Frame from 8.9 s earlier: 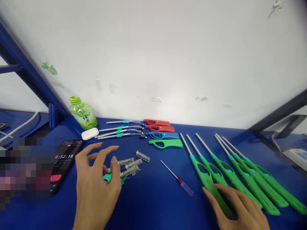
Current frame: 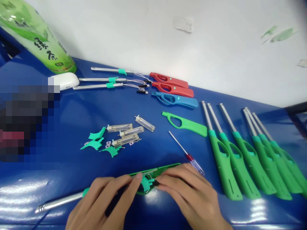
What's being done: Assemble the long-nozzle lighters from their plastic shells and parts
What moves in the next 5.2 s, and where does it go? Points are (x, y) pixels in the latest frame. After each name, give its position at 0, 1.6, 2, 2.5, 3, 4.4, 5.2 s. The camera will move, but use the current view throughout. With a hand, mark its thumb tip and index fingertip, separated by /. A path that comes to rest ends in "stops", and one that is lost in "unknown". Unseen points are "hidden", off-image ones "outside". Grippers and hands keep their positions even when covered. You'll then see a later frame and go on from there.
metal nozzle tube with teal collar and wired igniter: (85, 194) (86, 191) (88, 189) (88, 186) (89, 186) (92, 184) (94, 184)
right hand: (165, 183)/(158, 181) (171, 182)/(158, 182) (172, 181)/(160, 182) (171, 181)/(159, 182) (172, 182)/(159, 183) (168, 181)/(162, 180) (166, 179)/(161, 178)

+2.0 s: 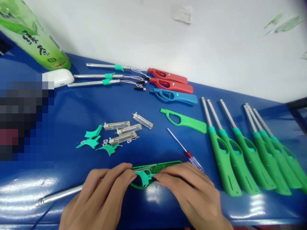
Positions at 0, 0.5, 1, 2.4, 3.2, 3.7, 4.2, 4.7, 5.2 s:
metal nozzle tube with teal collar and wired igniter: (83, 188) (84, 185) (85, 185) (88, 183) (90, 182) (91, 182) (91, 180) stops
left hand: (115, 187)/(132, 171) (117, 189)/(131, 172) (119, 190)/(131, 173) (131, 188)/(137, 176) (137, 185)/(141, 171) (136, 185)/(142, 172) (136, 190)/(142, 172) (138, 182)/(142, 171) (138, 182)/(141, 171)
right hand: (169, 179)/(157, 180) (169, 179)/(157, 180) (170, 180)/(157, 181) (166, 179)/(160, 178) (164, 176)/(159, 176) (164, 175)/(159, 177) (163, 174)/(160, 180) stops

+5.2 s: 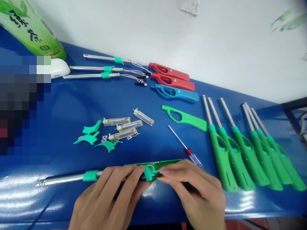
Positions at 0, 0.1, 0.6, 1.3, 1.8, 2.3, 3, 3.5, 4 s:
metal nozzle tube with teal collar and wired igniter: (90, 176) (90, 175) (89, 174) (90, 173) (89, 173) (90, 173) (88, 174) (88, 172) (90, 169)
left hand: (138, 179)/(141, 168) (138, 178)/(141, 167) (136, 180)/(140, 170) (135, 183)/(139, 170) (133, 186)/(141, 172) (135, 184)/(143, 168) (132, 191)/(139, 172) (130, 189)/(143, 173) (137, 213)/(143, 177)
right hand: (163, 173)/(161, 181) (163, 173)/(162, 181) (163, 173)/(161, 181) (164, 174)/(162, 181) (162, 176)/(161, 185) (162, 174)/(159, 182) (160, 172)/(157, 179) (159, 178)/(160, 180) (167, 177)/(157, 180)

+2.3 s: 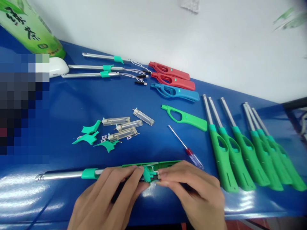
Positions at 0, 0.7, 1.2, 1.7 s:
left hand: (135, 184)/(142, 168) (132, 191)/(139, 172) (130, 190)/(142, 173) (137, 214)/(142, 177)

